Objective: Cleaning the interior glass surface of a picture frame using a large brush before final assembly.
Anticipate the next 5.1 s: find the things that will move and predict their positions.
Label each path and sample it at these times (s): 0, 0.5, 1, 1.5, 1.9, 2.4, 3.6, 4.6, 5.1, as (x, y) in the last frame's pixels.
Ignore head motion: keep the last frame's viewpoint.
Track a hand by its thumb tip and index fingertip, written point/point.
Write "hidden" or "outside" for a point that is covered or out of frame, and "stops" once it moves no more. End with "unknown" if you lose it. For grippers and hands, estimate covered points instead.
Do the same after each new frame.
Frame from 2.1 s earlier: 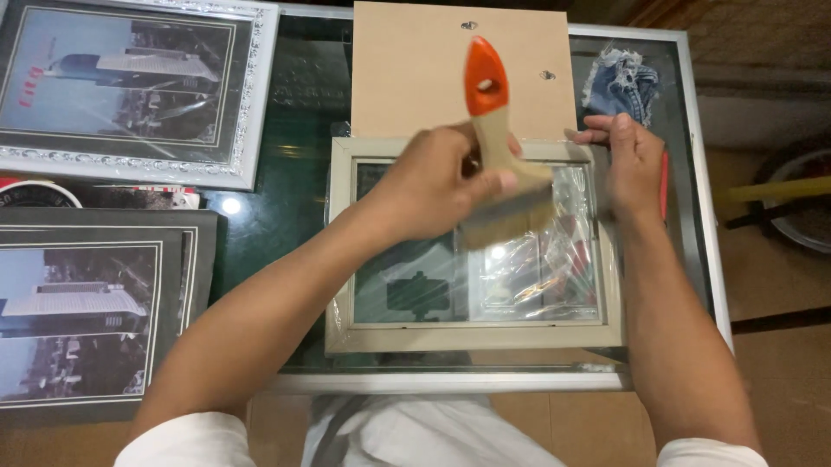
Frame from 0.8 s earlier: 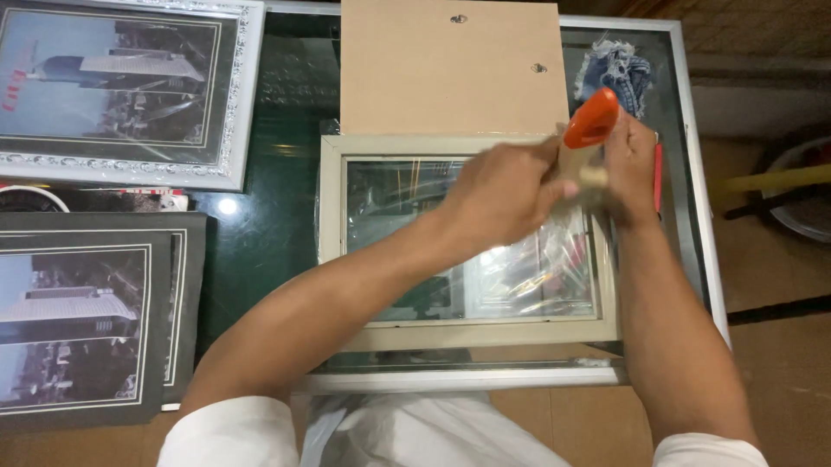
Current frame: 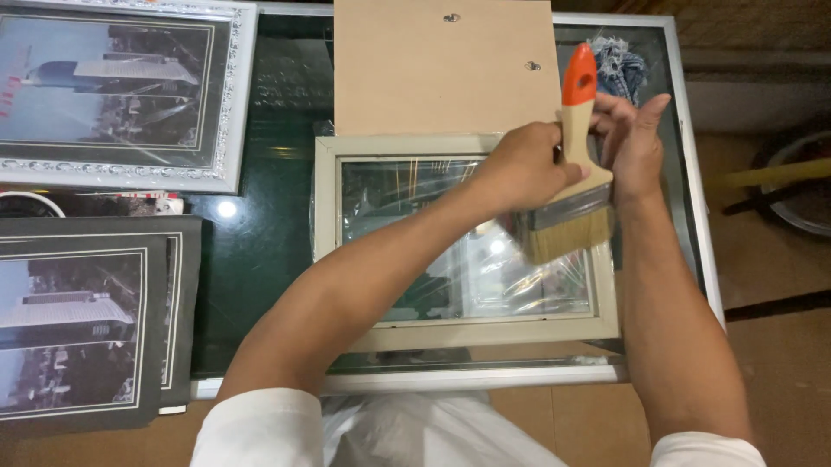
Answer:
large paintbrush with orange-tipped handle: (575, 158) (453, 116) (343, 137) (388, 262) (431, 240) (471, 157) (584, 174) (608, 308) (524, 259)
left hand: (580, 180)/(564, 166) (470, 125)/(460, 102) (325, 155)/(347, 125) (378, 283)/(375, 275) (411, 241)/(435, 237) (445, 172)/(470, 151) (542, 176)/(582, 163) (596, 300)/(628, 300) (530, 279)/(539, 257)
right hand: (675, 104)/(585, 99) (640, 100)/(574, 99) (618, 97)/(574, 104) (613, 101)/(573, 106) (616, 101)/(567, 102) (614, 102)/(576, 105) (631, 99)/(568, 105) (684, 103)/(596, 70) (662, 100)/(590, 79)

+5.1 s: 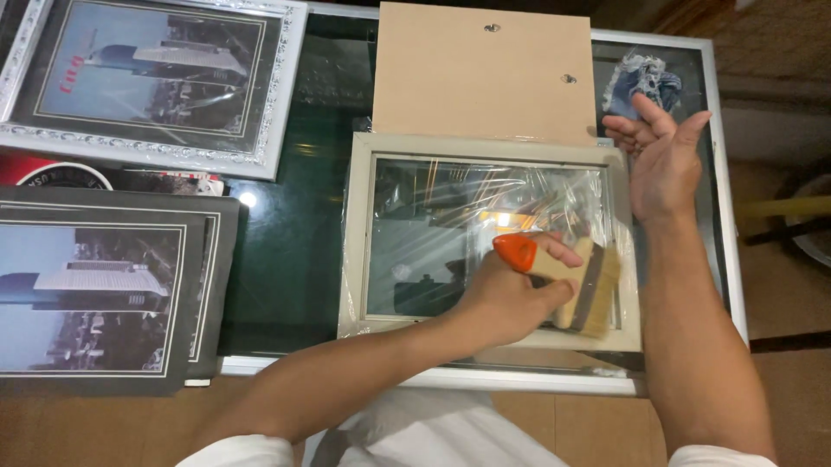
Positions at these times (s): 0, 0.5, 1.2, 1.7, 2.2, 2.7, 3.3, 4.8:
large paintbrush with orange-tipped handle: (556, 270) (264, 264) (585, 191) (566, 203) (553, 207) (454, 214) (428, 300) (467, 175)
left hand: (560, 290)/(571, 269) (303, 281)/(288, 239) (368, 149)/(365, 134) (370, 147)/(368, 134) (368, 146)/(356, 151) (366, 143)/(361, 140) stops
right hand: (712, 120)/(634, 93) (616, 142)/(625, 105) (537, 202)/(561, 182) (528, 205)/(542, 167) (521, 206)/(526, 182) (431, 208)/(416, 185) (403, 310)/(383, 264) (438, 182)/(436, 147)

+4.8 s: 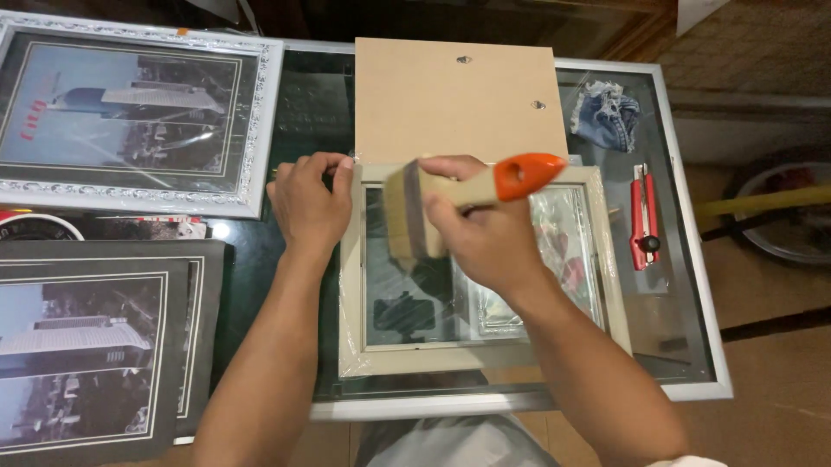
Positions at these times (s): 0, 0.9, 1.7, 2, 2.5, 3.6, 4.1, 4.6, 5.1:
large paintbrush with orange-tipped handle: (461, 195) (588, 352) (513, 258) (450, 308) (410, 243) (681, 199) (550, 251) (603, 276) (557, 306)
left hand: (346, 161)/(345, 167) (356, 164)/(343, 164) (359, 164)/(345, 166) (357, 164)/(344, 165) (347, 159)/(345, 164) (365, 165)/(351, 160) stops
right hand: (433, 203)/(429, 169) (585, 358)/(556, 341) (497, 276)/(475, 253) (443, 320)/(415, 293) (396, 269)/(377, 247) (642, 204)/(643, 170) (529, 262)/(516, 225) (585, 296)/(578, 295) (547, 329)/(523, 284)

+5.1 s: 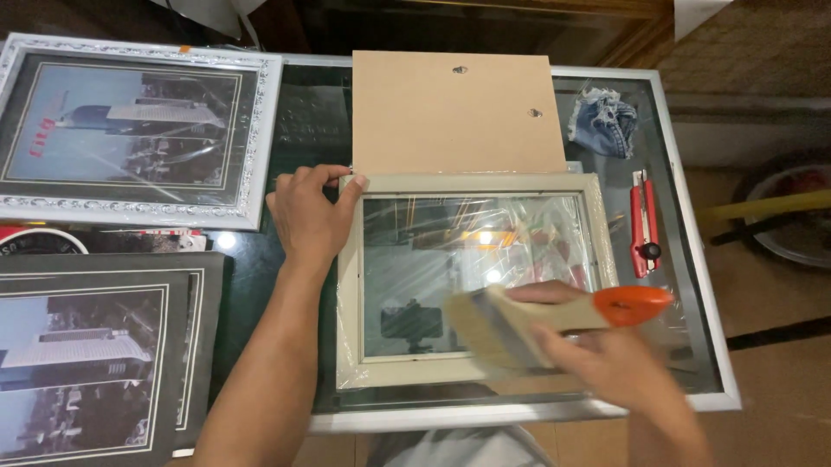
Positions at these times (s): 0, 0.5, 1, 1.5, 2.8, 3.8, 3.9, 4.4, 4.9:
large paintbrush with orange-tipped handle: (552, 319) (529, 259) (625, 192) (426, 295) (668, 214) (566, 310) (501, 414) (616, 153) (432, 249)
left hand: (360, 181)/(346, 177) (360, 180)/(346, 177) (359, 180)/(345, 178) (348, 180)/(345, 180) (348, 175)/(343, 179) (359, 179)/(345, 180) (358, 179)/(344, 179) (358, 175)/(345, 176) (343, 173)/(342, 175)
right hand: (542, 342)/(518, 298) (515, 278)/(504, 251) (601, 191)/(596, 167) (415, 317)/(399, 292) (634, 229)/(625, 195) (552, 312)/(527, 278) (496, 416)/(465, 380) (589, 163)/(591, 137) (431, 270)/(415, 239)

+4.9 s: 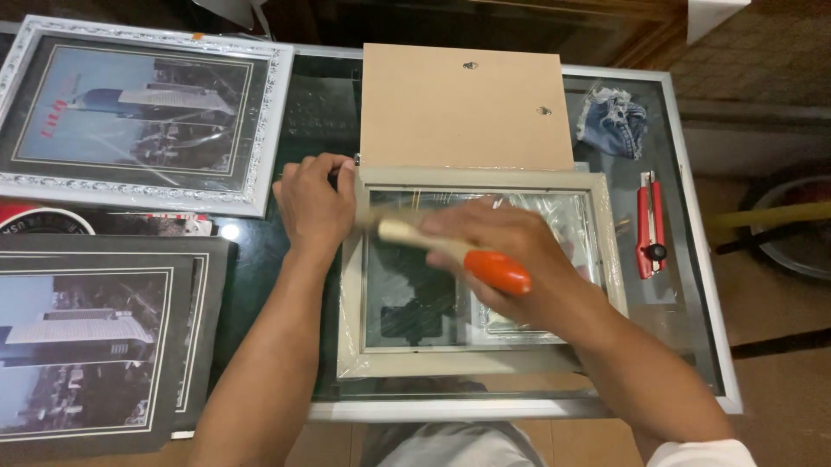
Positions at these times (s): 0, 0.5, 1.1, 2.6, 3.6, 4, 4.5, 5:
large paintbrush with orange-tipped handle: (435, 245) (430, 414) (439, 374) (466, 343) (444, 222) (412, 375) (597, 215) (541, 233)
right hand: (433, 266)/(418, 235) (462, 416)/(424, 398) (484, 382)/(422, 352) (490, 348)/(460, 340) (426, 242)/(411, 216) (433, 391)/(397, 375) (582, 218)/(590, 238) (551, 248)/(526, 229)

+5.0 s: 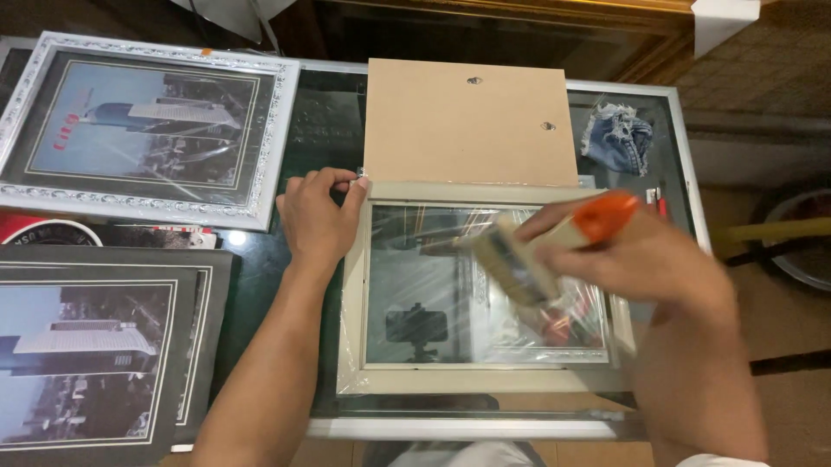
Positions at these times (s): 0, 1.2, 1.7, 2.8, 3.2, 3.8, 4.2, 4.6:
large paintbrush with orange-tipped handle: (548, 246) (480, 264) (582, 207) (550, 209) (485, 209) (633, 207) (479, 218) (639, 213)
right hand: (558, 262)/(533, 242) (482, 279)/(460, 248) (570, 206)/(570, 204) (549, 217)/(535, 200) (470, 225)/(472, 197) (615, 212)/(622, 201) (475, 226)/(470, 197) (638, 221)/(633, 211)

